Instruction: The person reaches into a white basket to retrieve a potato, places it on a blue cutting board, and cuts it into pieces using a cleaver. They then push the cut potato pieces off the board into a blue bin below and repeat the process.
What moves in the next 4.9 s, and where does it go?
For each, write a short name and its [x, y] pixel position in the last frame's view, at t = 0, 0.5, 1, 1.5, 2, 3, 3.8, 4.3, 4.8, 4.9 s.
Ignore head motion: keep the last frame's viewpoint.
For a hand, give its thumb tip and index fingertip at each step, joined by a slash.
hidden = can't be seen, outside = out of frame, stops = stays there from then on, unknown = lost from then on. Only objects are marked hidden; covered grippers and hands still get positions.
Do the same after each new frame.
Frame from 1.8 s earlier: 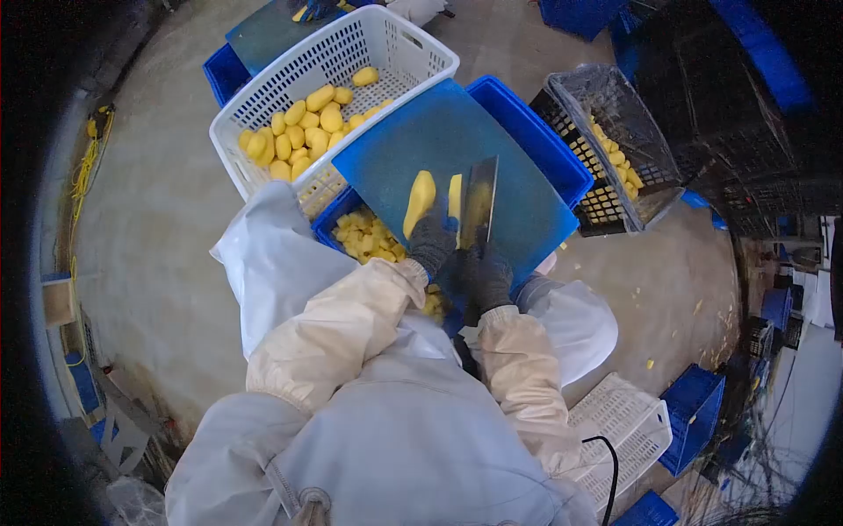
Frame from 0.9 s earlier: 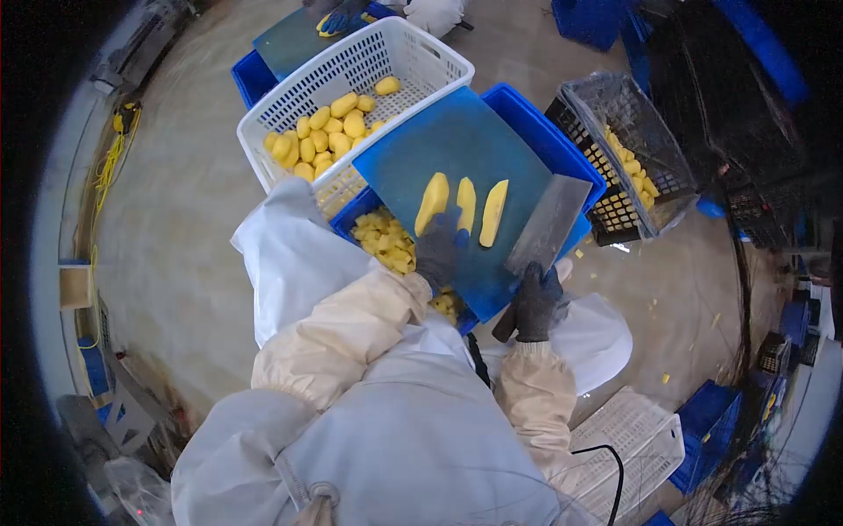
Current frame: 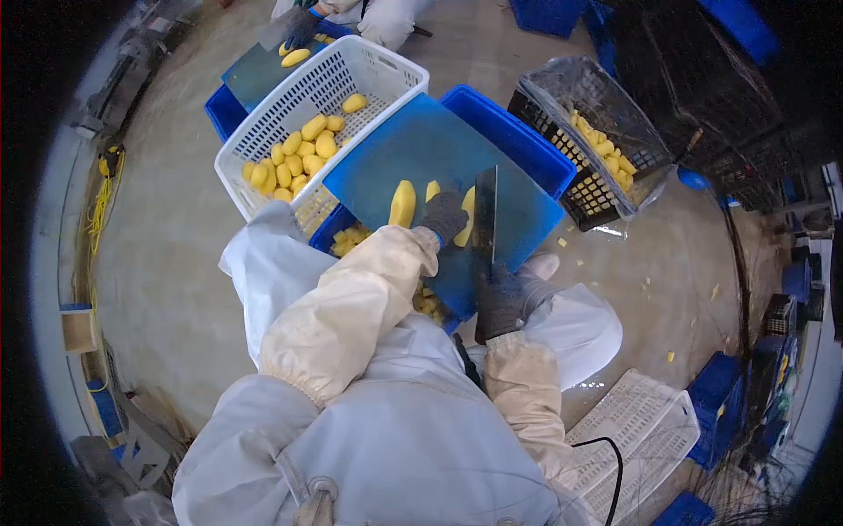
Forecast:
steel cleaver: [486, 216] [502, 221] [511, 222] [500, 220] [495, 211] [523, 220] [530, 228] [522, 224] [506, 223] [509, 225]
peeled potato wedge: [466, 216] [476, 217] [488, 219] [485, 220] [485, 217] [477, 207] [477, 228] [483, 212] stops
left hand: [465, 212]/[457, 187] [471, 220]/[460, 200] [485, 222]/[480, 199] [485, 221]/[477, 194] [486, 219]/[476, 196] [467, 183]/[490, 186] [471, 206]/[485, 186] [457, 209]/[459, 202] stops
right hand: [480, 268]/[490, 265] [486, 268]/[497, 268] [493, 268]/[503, 273] [487, 270]/[496, 274] [478, 262]/[488, 262] [521, 263]/[515, 263] [523, 262]/[519, 265] [505, 265]/[515, 271] [494, 266]/[501, 278] [493, 266]/[502, 275]

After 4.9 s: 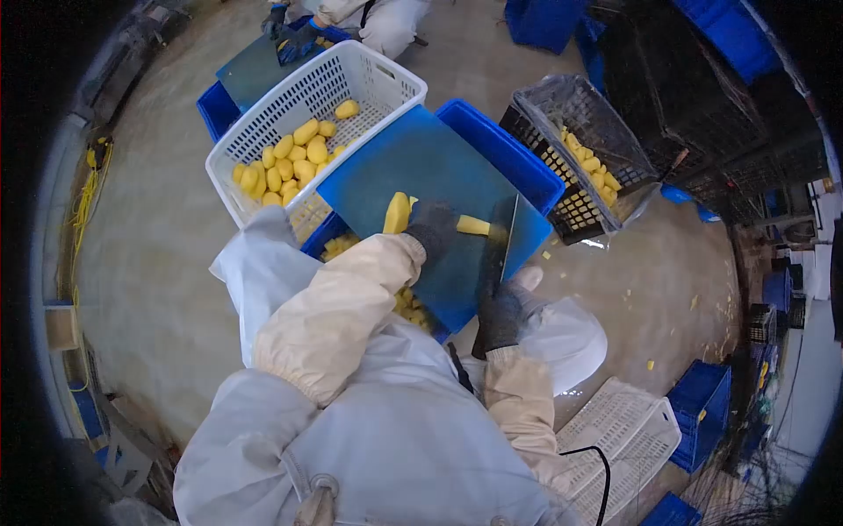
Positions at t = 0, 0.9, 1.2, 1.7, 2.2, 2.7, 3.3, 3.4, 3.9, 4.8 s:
steel cleaver: [502, 241] [498, 237] [470, 234] [494, 227] [530, 242] [533, 246] [550, 249] [547, 250] [485, 232] [464, 228]
peeled potato wedge: [473, 226] [468, 227] [460, 226] [470, 221] [460, 229] [450, 236] stops
left hand: [451, 224]/[452, 216] [451, 231]/[451, 218] [451, 228]/[450, 217] [462, 222]/[462, 210] [479, 226]/[483, 216] [522, 191]/[519, 176] [502, 217]/[507, 208] [508, 211]/[511, 202] [475, 176]/[473, 160] [409, 233]/[404, 216]
right hand: [486, 280]/[493, 288] [479, 277]/[487, 286] [464, 282]/[472, 287] [479, 276]/[487, 276] [515, 274]/[515, 283] [520, 275]/[515, 286] [530, 277]/[522, 277] [531, 276]/[524, 277] [478, 280]/[488, 280] [457, 280]/[467, 278]

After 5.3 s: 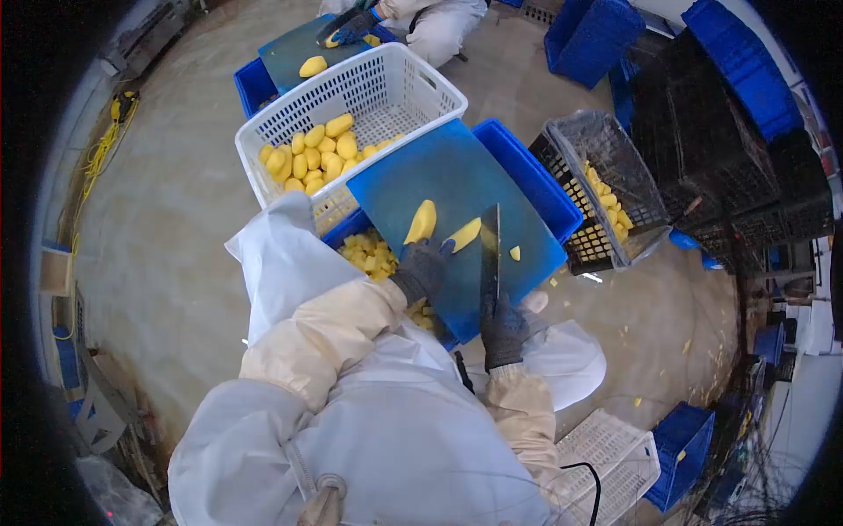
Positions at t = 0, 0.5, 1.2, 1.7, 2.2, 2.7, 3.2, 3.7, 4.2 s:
steel cleaver: [490, 252] [483, 256] [469, 258] [463, 263] [458, 267] [448, 267] [508, 262] [530, 273] [536, 254]
peeled potato strip: [461, 237] [458, 244] [452, 246] [445, 247] [433, 251] [459, 241] stops
left hand: [442, 265]/[445, 245] [433, 259]/[441, 248] [430, 264]/[440, 250] [421, 264]/[429, 249] [413, 266]/[413, 251] [419, 264]/[422, 251] [441, 253]/[441, 238] [557, 156]/[554, 130] [423, 235]/[417, 204]
right hand: [487, 299]/[496, 302] [492, 302]/[499, 304] [480, 307]/[484, 308] [475, 314]/[482, 317] [469, 316]/[478, 319] [461, 313]/[468, 314] [502, 308]/[499, 309] [520, 302]/[514, 307] [523, 297]/[529, 302]

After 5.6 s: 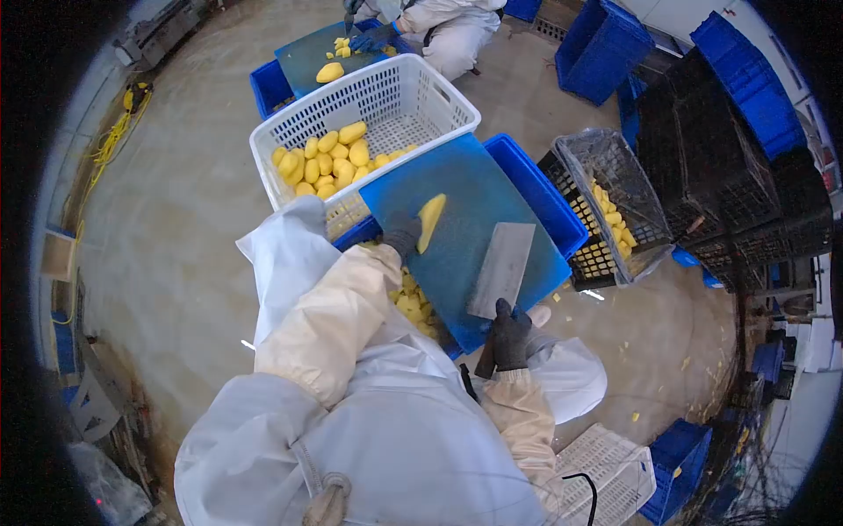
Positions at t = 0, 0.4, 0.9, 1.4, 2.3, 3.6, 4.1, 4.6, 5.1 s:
steel cleaver: [502, 270] [483, 259] [461, 234] [440, 227] [454, 220] [438, 240] [428, 239] stops
thick peeled potato slab: [429, 222] [428, 218] [432, 230] [431, 228] [420, 225] [417, 231] [414, 231] [415, 232] [406, 232]
left hand: [424, 218]/[416, 207] [426, 209]/[414, 198] [423, 228]/[421, 216] [426, 228]/[423, 215] [415, 230]/[407, 215] [407, 232]/[414, 224] [404, 231]/[409, 222] [404, 232]/[405, 221] [386, 240]/[385, 236]
right hand: [499, 302]/[498, 310] [481, 291]/[484, 298] [458, 276]/[467, 275] [438, 271]/[451, 279] [451, 260]/[456, 261] [445, 285]/[457, 281] [436, 286]/[448, 286] [432, 279]/[443, 278] [436, 286]/[447, 286]

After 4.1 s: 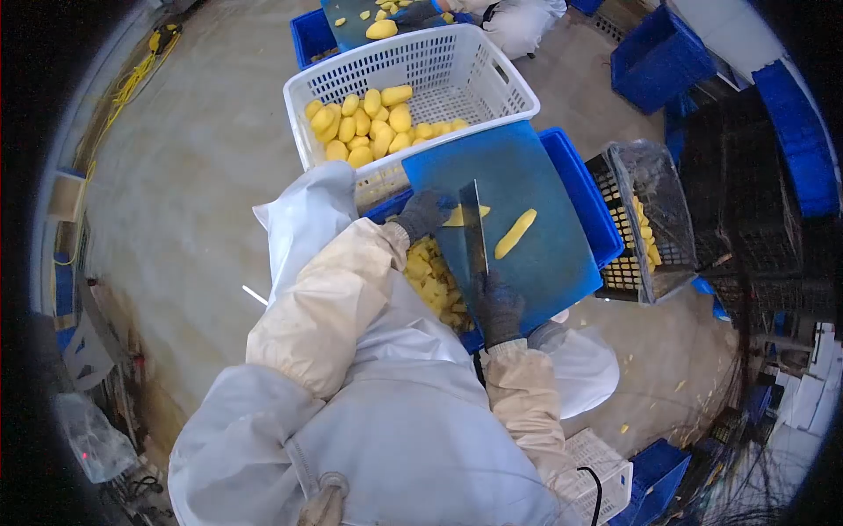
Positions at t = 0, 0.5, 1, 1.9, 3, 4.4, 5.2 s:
steel cleaver: [474, 229] [470, 222] [473, 228] [513, 246] [563, 278] [543, 262] [535, 260]
thick peeled potato slab: [457, 216] [458, 217] [448, 214] [461, 215] [478, 213] stops
left hand: [447, 213]/[453, 205] [447, 215]/[449, 204] [425, 220]/[424, 215] [450, 223]/[450, 197] [496, 239]/[500, 223] [488, 246]/[497, 232] [469, 242]/[473, 229]
right hand: [475, 281]/[487, 281] [471, 271]/[481, 271] [475, 280]/[485, 281] [501, 301]/[512, 285] [549, 306]/[545, 306] [537, 306]/[540, 305] [525, 309]/[531, 307]

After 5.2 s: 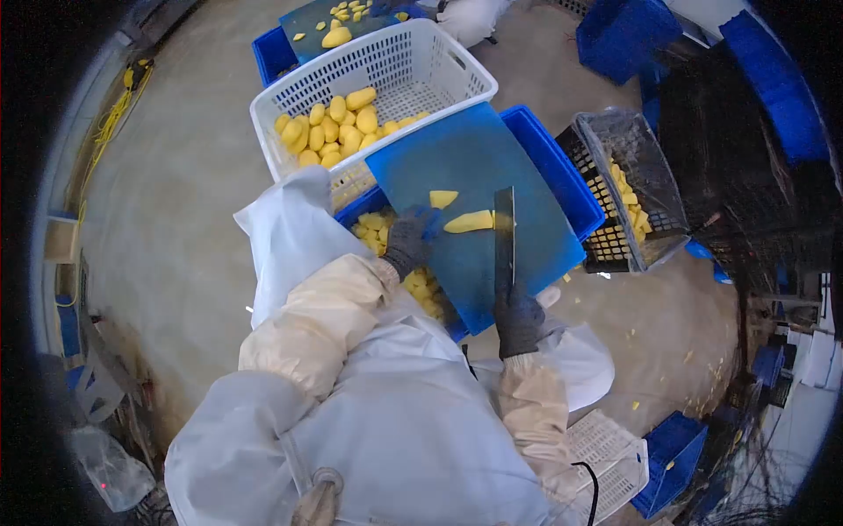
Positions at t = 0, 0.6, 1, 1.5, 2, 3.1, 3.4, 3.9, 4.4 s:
steel cleaver: [504, 237] [472, 252] [468, 247] [537, 261] [528, 240] [436, 186] [440, 186] [478, 211] [488, 220]
slender peeled potato strip: [469, 222] [476, 220] [476, 218] [487, 207] [672, 158] hidden hidden hidden hidden
whole peeled potato: hidden hidden hidden hidden hidden hidden hidden [420, 128] [452, 207]
left hand: [437, 228]/[439, 215] [446, 233]/[446, 218] [445, 229]/[446, 214] [490, 215]/[486, 199] [472, 176]/[473, 163] [338, 150]/[340, 138] [352, 155]/[355, 140] [418, 146]/[423, 111] [453, 206]/[441, 185]
right hand: [499, 288]/[507, 286] [480, 304]/[489, 304] [476, 295]/[482, 299] [524, 295]/[519, 301] [515, 283]/[518, 286] [436, 219]/[436, 229] [444, 220]/[443, 227] [471, 252]/[473, 254] [474, 271]/[484, 274]

